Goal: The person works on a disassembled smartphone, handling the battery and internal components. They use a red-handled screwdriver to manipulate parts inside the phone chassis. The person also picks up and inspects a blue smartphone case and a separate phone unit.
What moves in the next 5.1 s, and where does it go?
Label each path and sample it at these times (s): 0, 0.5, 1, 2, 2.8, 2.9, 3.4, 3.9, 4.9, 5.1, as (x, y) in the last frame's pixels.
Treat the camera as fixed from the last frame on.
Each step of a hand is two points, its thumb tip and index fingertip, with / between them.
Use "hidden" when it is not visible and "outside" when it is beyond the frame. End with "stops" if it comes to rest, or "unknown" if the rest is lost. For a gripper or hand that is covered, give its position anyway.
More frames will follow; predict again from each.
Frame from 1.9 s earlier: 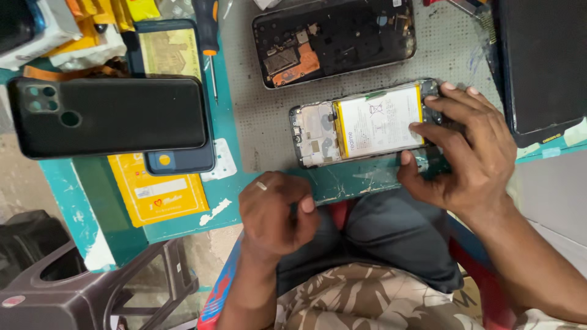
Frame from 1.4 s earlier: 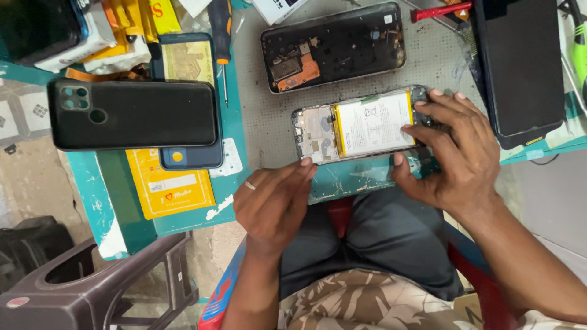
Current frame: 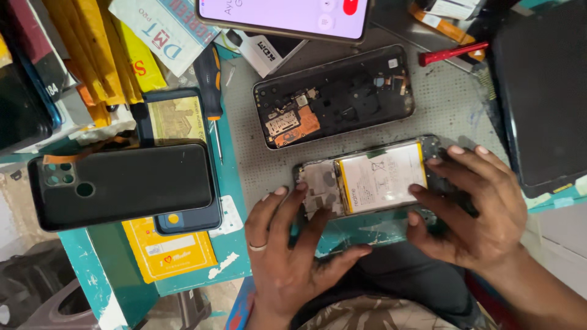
left hand: (367, 247)/(322, 211) (377, 265)/(335, 205) (374, 259)/(316, 216) (337, 211)/(303, 203) (298, 175)/(295, 161) (297, 168)/(294, 161) (301, 177)/(302, 155) (310, 175)/(320, 148) (308, 181)/(323, 145) (301, 176)/(309, 147)

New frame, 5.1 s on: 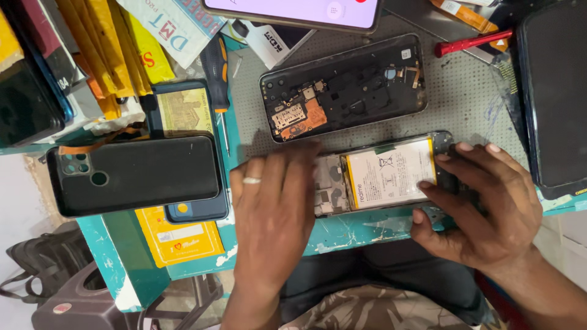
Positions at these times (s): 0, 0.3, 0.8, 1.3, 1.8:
left hand: (305, 174)/(313, 145) (314, 189)/(299, 156) (326, 193)/(305, 162) (336, 202)/(304, 154) (358, 225)/(304, 157)
right hand: (417, 204)/(427, 187) (415, 204)/(426, 189) (417, 203)/(429, 191) (415, 208)/(431, 192) (418, 219)/(433, 189)

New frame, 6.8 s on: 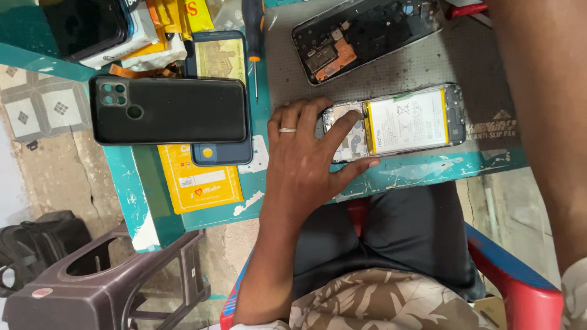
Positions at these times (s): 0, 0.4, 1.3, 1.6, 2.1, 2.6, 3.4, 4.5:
left hand: (377, 161)/(353, 113) (378, 163)/(353, 115) (321, 134)/(318, 131) (305, 136)/(305, 139) (307, 255)/(174, 231) (373, 245)/(300, 206) (371, 225)/(299, 202) (378, 185)/(320, 183)

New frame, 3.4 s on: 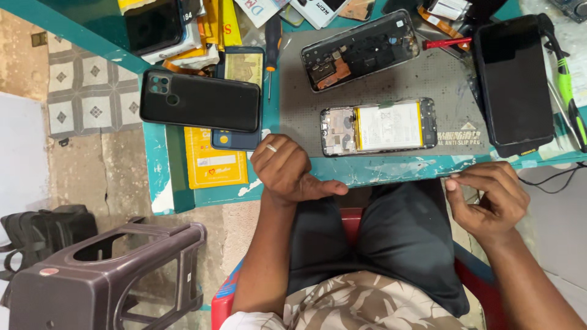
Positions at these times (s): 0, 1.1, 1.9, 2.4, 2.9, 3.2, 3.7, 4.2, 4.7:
opened phone chassis with battery: (378, 127) (378, 127) (378, 125) (381, 126) (359, 65) (345, 49) (350, 40) (355, 44) (355, 44)
blue smartphone: (514, 81) (514, 81) (506, 68) (522, 45) (557, 69) (545, 79) (539, 79) (452, 86) (416, 98)
left hand: (352, 185)/(295, 172) (360, 159)/(313, 157) (364, 154)/(342, 107) (379, 156)/(383, 96) (354, 101)/(344, 27) (352, 78)/(329, 7) (349, 76)/outside (413, 102)/(399, 58) (421, 130)/(398, 73)
right hand: (450, 175)/(458, 178) (490, 128)/(528, 112) (483, 100)/(533, 82) (506, 96)/(543, 79) (577, 83)/(562, 70) outside/(518, 83) outside/(511, 84) (510, 95)/(451, 79) (442, 94)/(432, 82)

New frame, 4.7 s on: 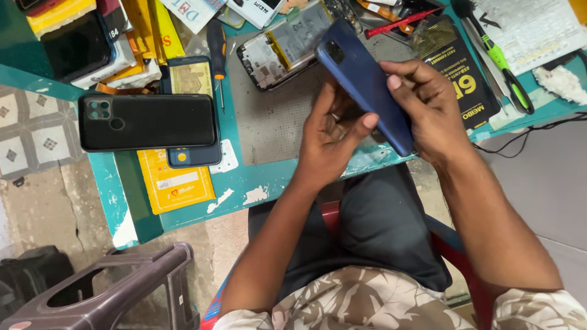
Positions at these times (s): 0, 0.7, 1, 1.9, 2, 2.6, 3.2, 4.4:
blue smartphone: (366, 87) (361, 88) (360, 87) (389, 74) (388, 74) (352, 103) (353, 99) (347, 73)
left hand: (374, 118)/(345, 65) (360, 110)/(330, 60) (355, 108)/(326, 61) (369, 116)/(343, 72) (370, 116)/(344, 71) (372, 125)/(336, 72) (372, 127)/(333, 73) (334, 101)/(327, 74)
right hand: (390, 80)/(380, 69) (376, 145)/(371, 74) (371, 148)/(370, 74) (455, 83)/(390, 78) (454, 82)/(388, 76) (396, 149)/(369, 102) (390, 148)/(369, 97) (395, 114)/(390, 65)

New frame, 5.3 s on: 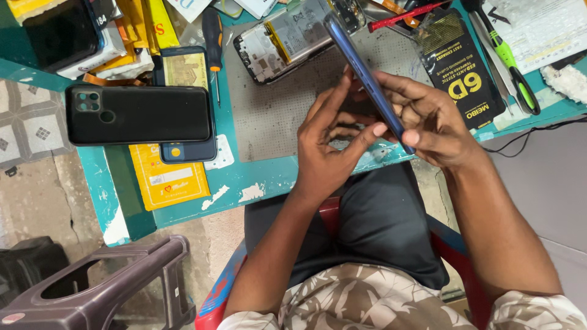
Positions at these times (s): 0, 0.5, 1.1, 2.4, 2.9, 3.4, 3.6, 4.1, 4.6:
blue smartphone: (369, 82) (358, 100) (360, 114) (197, 176) (180, 194) (179, 206) (192, 207) (225, 201) (230, 199)
left hand: (380, 128)/(349, 73) (380, 132)/(314, 64) (301, 98)/(339, 74) (190, 190)/(180, 139) (159, 209)/(171, 158) (161, 223)/(173, 175) (176, 224)/(183, 180) (221, 214)/(216, 173) (227, 208)/(220, 170)
right hand: (409, 135)/(377, 75) (412, 145)/(371, 91) (395, 152)/(394, 123) (343, 198)/(342, 189) (327, 231)/(329, 222) (327, 222)/(326, 212) (327, 219)/(326, 209) (322, 107)/(335, 53) (326, 91)/(345, 44)

